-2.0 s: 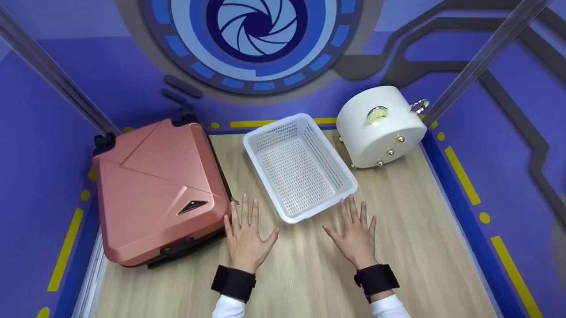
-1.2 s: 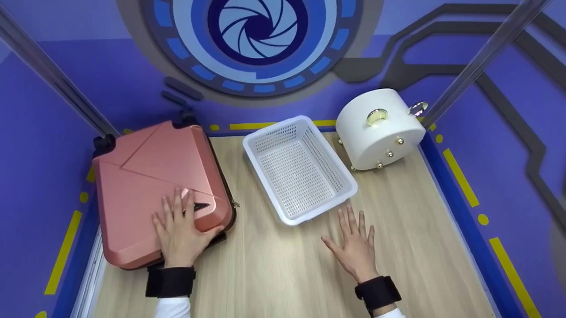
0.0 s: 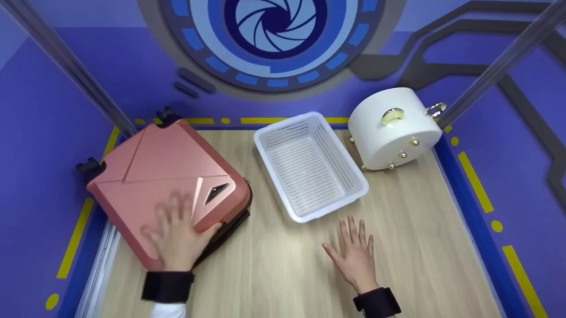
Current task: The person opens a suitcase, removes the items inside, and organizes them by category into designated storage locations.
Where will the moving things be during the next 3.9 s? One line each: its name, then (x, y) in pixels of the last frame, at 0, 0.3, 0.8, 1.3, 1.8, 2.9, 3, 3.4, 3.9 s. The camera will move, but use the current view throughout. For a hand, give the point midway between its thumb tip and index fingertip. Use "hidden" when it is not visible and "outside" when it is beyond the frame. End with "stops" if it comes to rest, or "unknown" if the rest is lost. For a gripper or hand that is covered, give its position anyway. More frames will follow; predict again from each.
pink hard-shell suitcase: (168, 191) (169, 192) (169, 193) (169, 191) (171, 191) (182, 191) stops
left hand: (210, 211) (206, 217) (207, 218) (205, 218) (206, 218) (227, 209) (227, 212) (218, 230) (232, 216)
right hand: (335, 235) (319, 232) (265, 195) (254, 188) (262, 187) (260, 223) (260, 223) (261, 223) (262, 214)

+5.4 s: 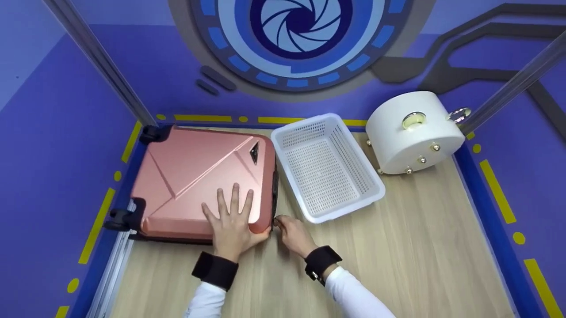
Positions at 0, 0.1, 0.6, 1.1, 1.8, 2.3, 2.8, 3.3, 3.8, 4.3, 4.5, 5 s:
pink hard-shell suitcase: (204, 184) (207, 185) (214, 191) (213, 191) (211, 195) (211, 188) (211, 188) (211, 190) (210, 194) (208, 195) (207, 189) (212, 177)
left hand: (266, 215) (270, 213) (277, 212) (256, 219) (258, 215) (261, 200) (232, 214) (233, 217) (233, 221) (227, 227) (230, 217) (238, 197)
right hand: (281, 226) (283, 227) (293, 228) (293, 229) (294, 234) (293, 222) (291, 222) (293, 222) (283, 231) (283, 223) (282, 211) (267, 218)

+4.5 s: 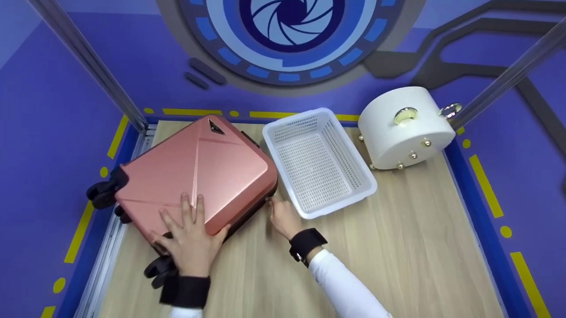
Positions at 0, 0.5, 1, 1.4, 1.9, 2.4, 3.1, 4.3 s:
pink hard-shell suitcase: (196, 185) (202, 173) (203, 173) stops
left hand: (220, 214) (229, 194) (212, 215) (201, 217) (208, 218) (230, 212) (208, 219) (227, 210)
right hand: (274, 207) (258, 215) (259, 212) (258, 212) (260, 205) (268, 205) (261, 226) (274, 216)

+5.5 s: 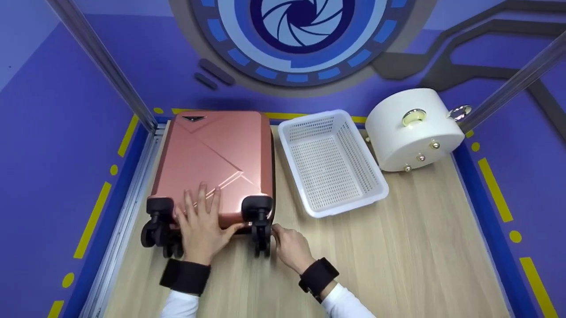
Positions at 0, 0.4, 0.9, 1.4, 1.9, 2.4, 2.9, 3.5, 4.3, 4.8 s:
left hand: (234, 209) (225, 203) (235, 194) (234, 194) (232, 197) (243, 232) (252, 228) (227, 238) (187, 250) (168, 223)
right hand: (276, 236) (277, 226) (283, 219) (254, 227) (252, 229) (266, 191) (251, 190) (259, 191) stops

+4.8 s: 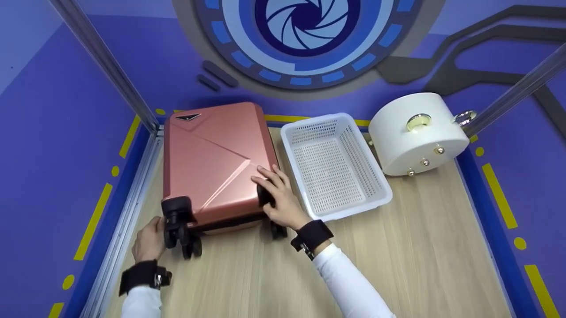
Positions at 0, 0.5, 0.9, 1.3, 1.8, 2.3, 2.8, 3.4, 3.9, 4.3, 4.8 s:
pink hard-shell suitcase: (220, 165) (221, 170) (226, 176) (225, 176) (224, 176) (220, 174) (216, 170) (205, 168) (187, 167) (175, 167) (168, 167)
left hand: (169, 226) (165, 213) (169, 203) (238, 226) (236, 225) (229, 221) (218, 217) (177, 208) (145, 204) (119, 201) (80, 208)
right hand: (264, 195) (264, 203) (266, 212) (266, 212) (263, 214) (252, 222) (282, 223) (266, 234) stops

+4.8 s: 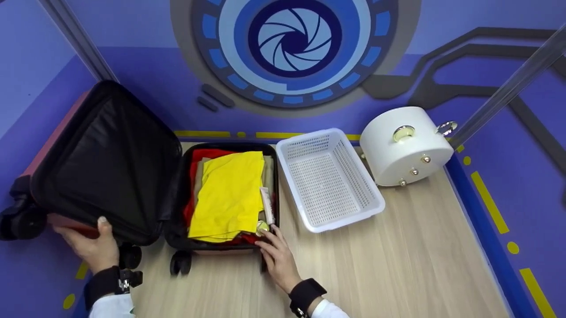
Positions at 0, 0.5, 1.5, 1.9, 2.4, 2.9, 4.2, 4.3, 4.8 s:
white perforated plastic basket: (330, 180) (330, 180) (328, 181) (329, 183) (327, 196) (327, 202) stops
left hand: (83, 224) (92, 236) (313, 227) (314, 234) (301, 245) (301, 250) (214, 205) (216, 206) (221, 195)
right hand: (262, 248) (271, 246) (375, 202) (368, 213) (355, 243) (356, 246) (257, 202) (257, 203) (252, 204)

